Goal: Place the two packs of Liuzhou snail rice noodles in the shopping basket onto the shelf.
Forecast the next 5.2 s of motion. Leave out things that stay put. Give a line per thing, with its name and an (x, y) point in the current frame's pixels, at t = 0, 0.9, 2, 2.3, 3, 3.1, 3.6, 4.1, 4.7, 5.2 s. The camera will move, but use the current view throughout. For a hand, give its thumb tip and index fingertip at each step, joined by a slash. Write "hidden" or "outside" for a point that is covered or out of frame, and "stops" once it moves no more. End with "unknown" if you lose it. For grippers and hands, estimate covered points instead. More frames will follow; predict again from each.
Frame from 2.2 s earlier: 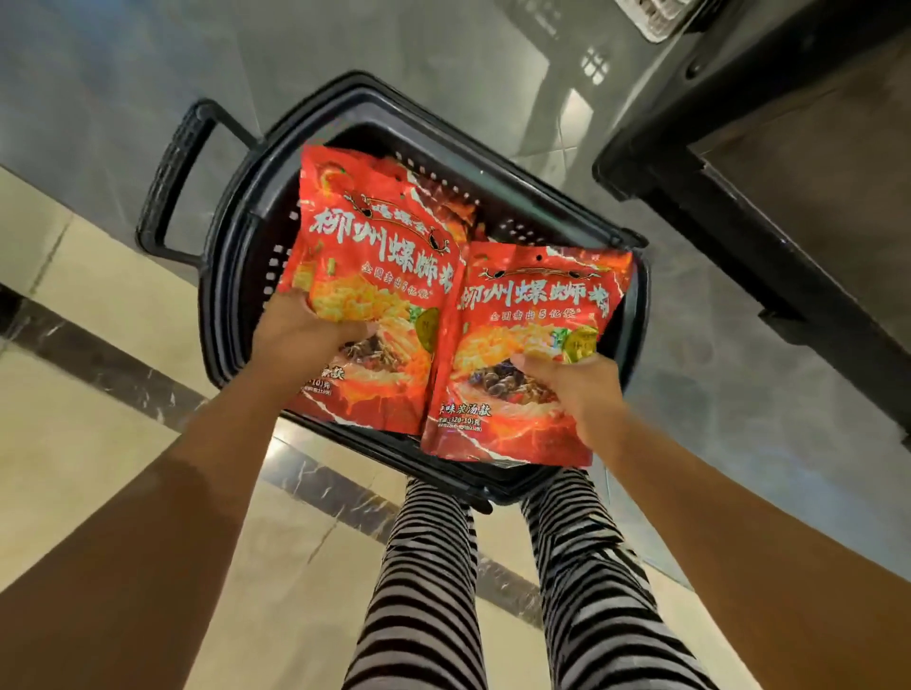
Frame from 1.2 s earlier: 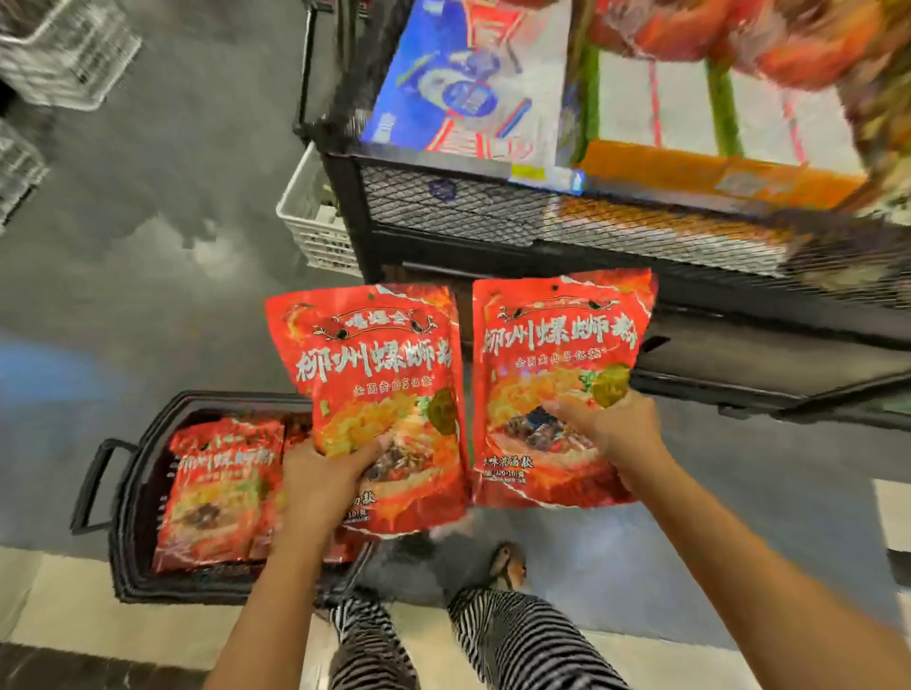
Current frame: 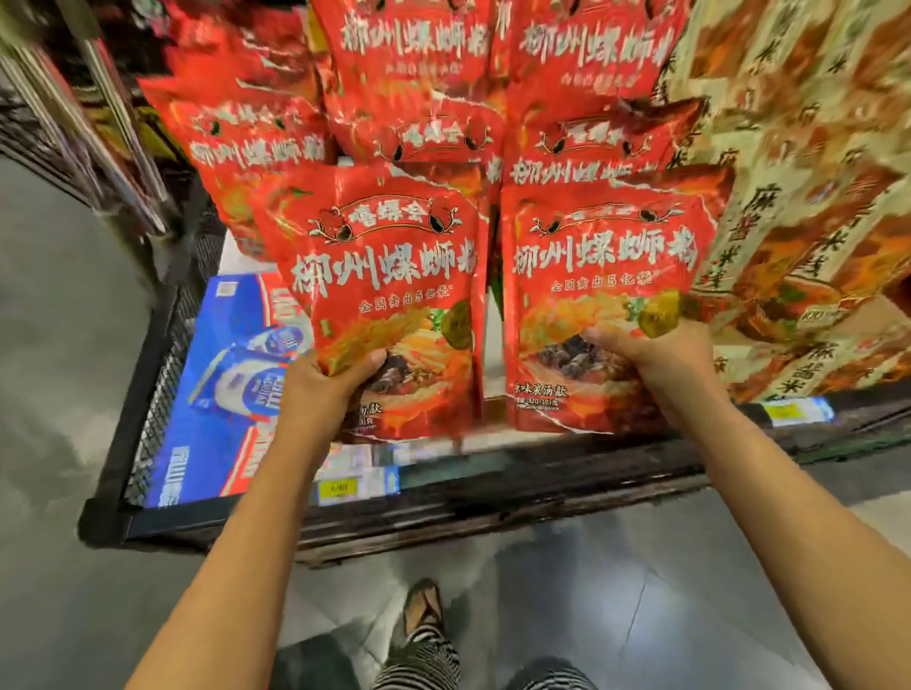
red snail rice noodle pack: (387, 299) (434, 225) (436, 227) (434, 215) stops
red snail rice noodle pack: (605, 299) (584, 216) (590, 220) (591, 180) stops
left hand: (385, 351)/(376, 341) (429, 288)/(403, 252) (425, 274)/(365, 268) (423, 300)/(366, 292) (351, 568)/(255, 587) (317, 666)/outside outside outside outside outside
right hand: (584, 328)/(613, 317) (558, 250)/(591, 230) (553, 277)/(592, 272) (507, 336)/(569, 309) (404, 559)/(416, 483) (387, 633)/(391, 541) outside outside outside outside

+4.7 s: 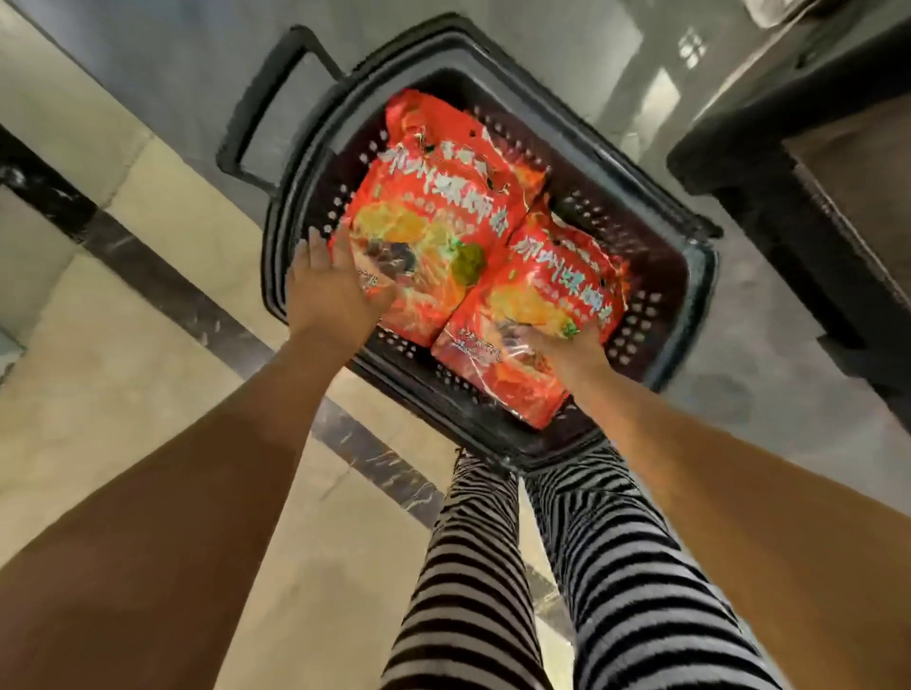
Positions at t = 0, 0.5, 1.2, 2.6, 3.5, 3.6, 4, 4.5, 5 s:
red snail rice noodle pack: (427, 221) (435, 216) (449, 228) hidden hidden hidden hidden hidden hidden
red snail rice noodle pack: (534, 316) (536, 316) (587, 328) hidden hidden hidden hidden hidden hidden
left hand: (393, 281)/(330, 221) (424, 254)/(348, 201) (455, 285)/(435, 266) unknown
right hand: (517, 327)/(573, 331) (523, 332)/(542, 357) (579, 322)/(598, 331) unknown

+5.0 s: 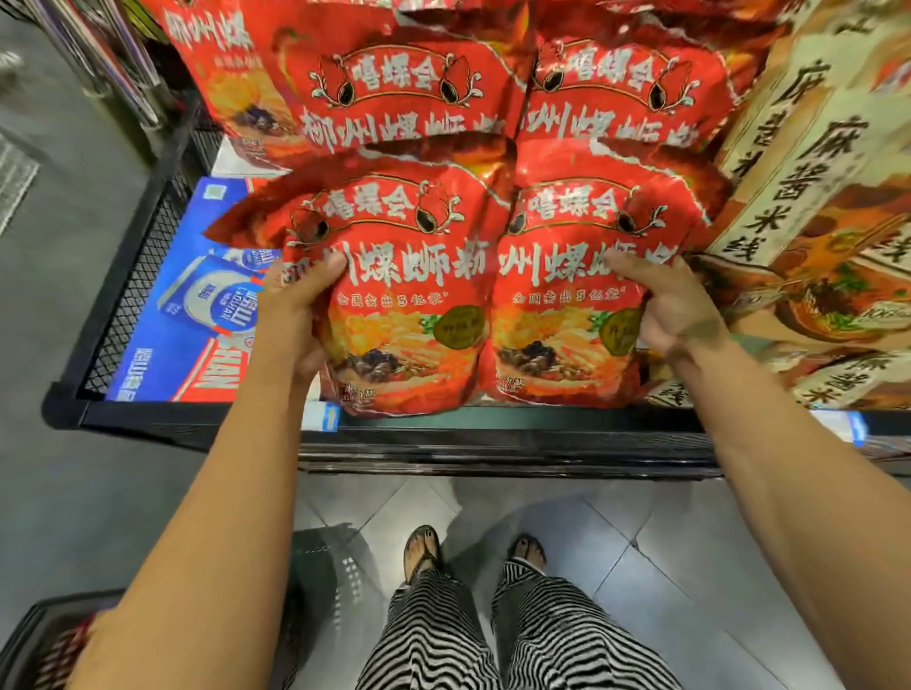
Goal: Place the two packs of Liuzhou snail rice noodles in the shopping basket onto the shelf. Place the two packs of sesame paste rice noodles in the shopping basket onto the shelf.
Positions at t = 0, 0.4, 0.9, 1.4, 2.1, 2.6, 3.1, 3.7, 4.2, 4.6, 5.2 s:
red snail rice noodle pack: (399, 277) (407, 272) (414, 268) (412, 278) (387, 274) (419, 291) (408, 357) (389, 338) stops
red snail rice noodle pack: (584, 277) (579, 288) (566, 344) stops
left hand: (347, 260)/(349, 232) (353, 256)/(342, 233) (366, 253)/(351, 237) (363, 251)/(354, 236) (346, 320)/(314, 273) (384, 339)/(361, 303) (338, 344)/(331, 330) (241, 391)/(186, 380) outside outside outside
right hand: (600, 260)/(599, 230) (584, 282)/(583, 245) (580, 313)/(592, 292) (456, 220)/(483, 187) (409, 231)/(434, 205) (445, 244)/(458, 225) (441, 314)/(454, 310) (374, 348)/(385, 271) outside/(184, 669) outside outside

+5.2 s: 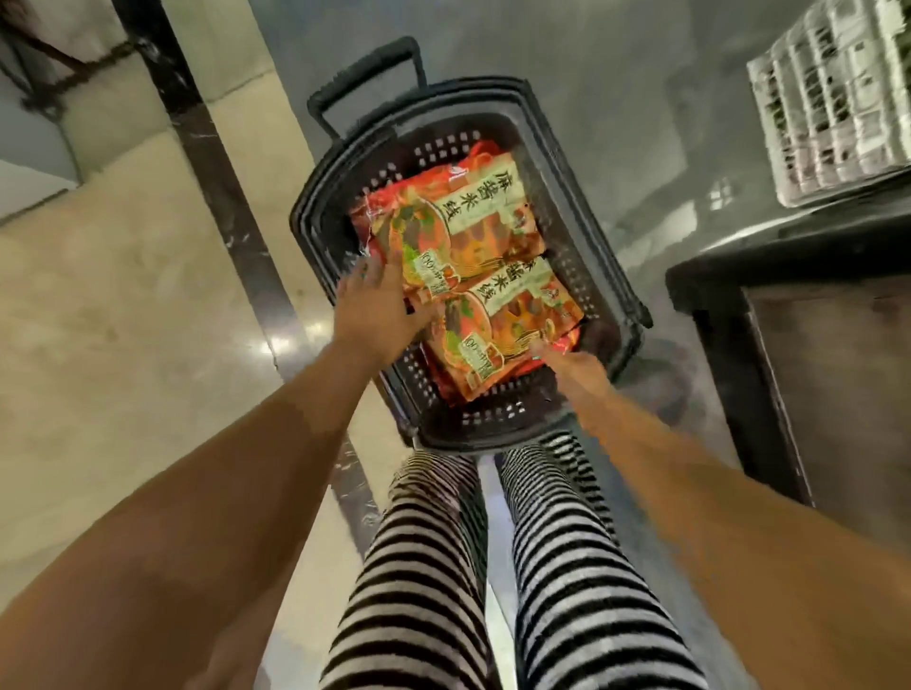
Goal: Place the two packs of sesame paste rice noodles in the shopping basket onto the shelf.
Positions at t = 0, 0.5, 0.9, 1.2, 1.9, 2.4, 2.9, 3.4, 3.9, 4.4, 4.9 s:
orange sesame paste rice noodle pack: (455, 228) (455, 228) (469, 244) (454, 259) outside hidden hidden hidden hidden hidden hidden
orange sesame paste rice noodle pack: (501, 324) (495, 325) (501, 326) (523, 336) outside outside outside hidden hidden hidden hidden
left hand: (440, 301)/(391, 243) (445, 256)/(408, 202) (464, 270)/(434, 264) (450, 290)/(434, 285) (758, 575)/(746, 470) unknown
right hand: (527, 339)/(544, 363) (552, 324)/(518, 348) (491, 307)/(489, 323) (493, 321)/(525, 338) outside unknown

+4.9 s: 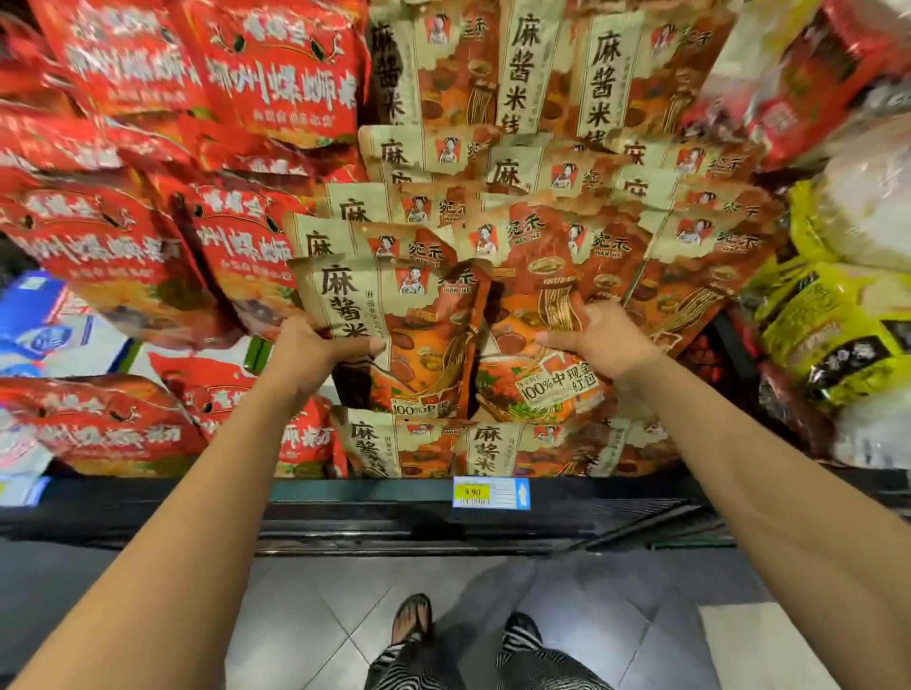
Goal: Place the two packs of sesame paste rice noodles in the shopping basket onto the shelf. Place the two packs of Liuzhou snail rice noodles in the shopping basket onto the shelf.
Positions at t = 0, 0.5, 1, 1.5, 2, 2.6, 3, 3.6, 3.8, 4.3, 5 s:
orange sesame paste rice noodle pack: (399, 334) (388, 329) (364, 332) (352, 339) (400, 337) (404, 342) (371, 337) (419, 337) (452, 332) (451, 332) (440, 363)
orange sesame paste rice noodle pack: (555, 313) (538, 329) (524, 338) (523, 340) (553, 328) (556, 346) (543, 351) (644, 320) (699, 319) (693, 336) (676, 375)
left hand: (382, 348)/(372, 325) (374, 338)/(361, 326) (356, 343)/(349, 324) (330, 327)/(303, 311) (359, 306)/(351, 300) (370, 312)/(358, 320) (345, 307)/(333, 300) (413, 330)/(393, 326) (444, 329)/(425, 323) (439, 322)/(408, 318) (260, 449)/(164, 420)
right hand: (532, 336)/(544, 341) (531, 372)/(548, 365) (506, 373)/(522, 351) (525, 380)/(535, 346) (542, 350)/(552, 330) (543, 369)/(555, 345) (543, 363)/(557, 346) (661, 323)/(649, 297) (706, 320)/(693, 295) (687, 340)/(702, 331) (431, 458)/(475, 438)

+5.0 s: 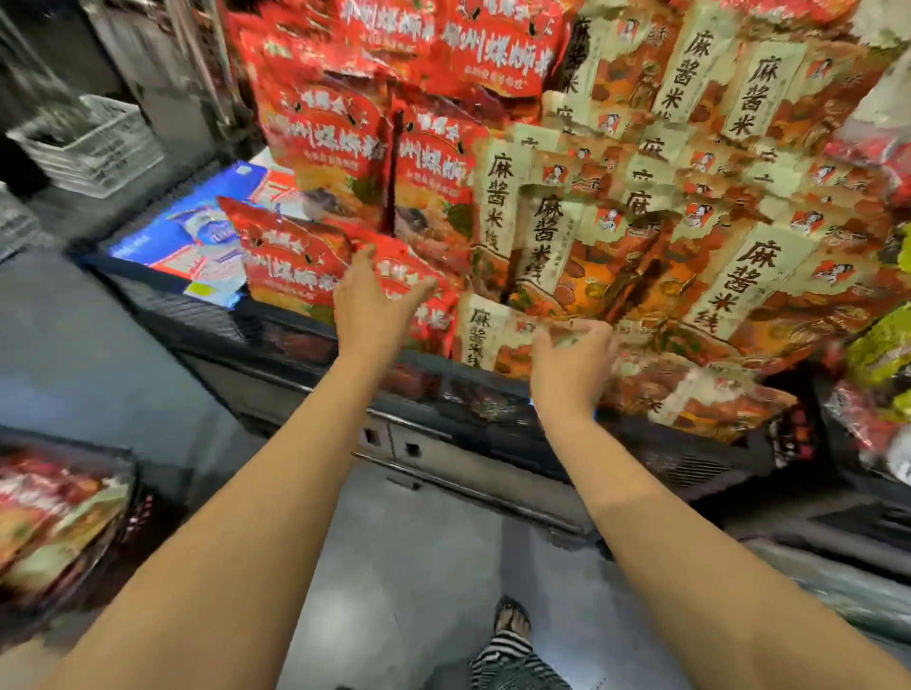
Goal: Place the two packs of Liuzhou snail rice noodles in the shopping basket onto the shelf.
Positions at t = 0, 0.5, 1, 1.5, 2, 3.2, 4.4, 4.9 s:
red snail rice noodle pack: (31, 501) (31, 501) (31, 501) (31, 501) (31, 501) outside outside (102, 285)
red snail rice noodle pack: hidden hidden (93, 549) (93, 549) (93, 549) (38, 530) (42, 399) (234, 342)
left hand: (435, 274)/(372, 244) (63, 490)/outside outside outside outside outside outside (35, 280)/(51, 274)
right hand: (544, 325)/(578, 325) (199, 472)/(263, 421) (40, 505)/(105, 447) outside/(37, 452) (38, 513)/(73, 512) (48, 523)/(52, 524) (60, 396)/(92, 388) (226, 343)/(286, 334)

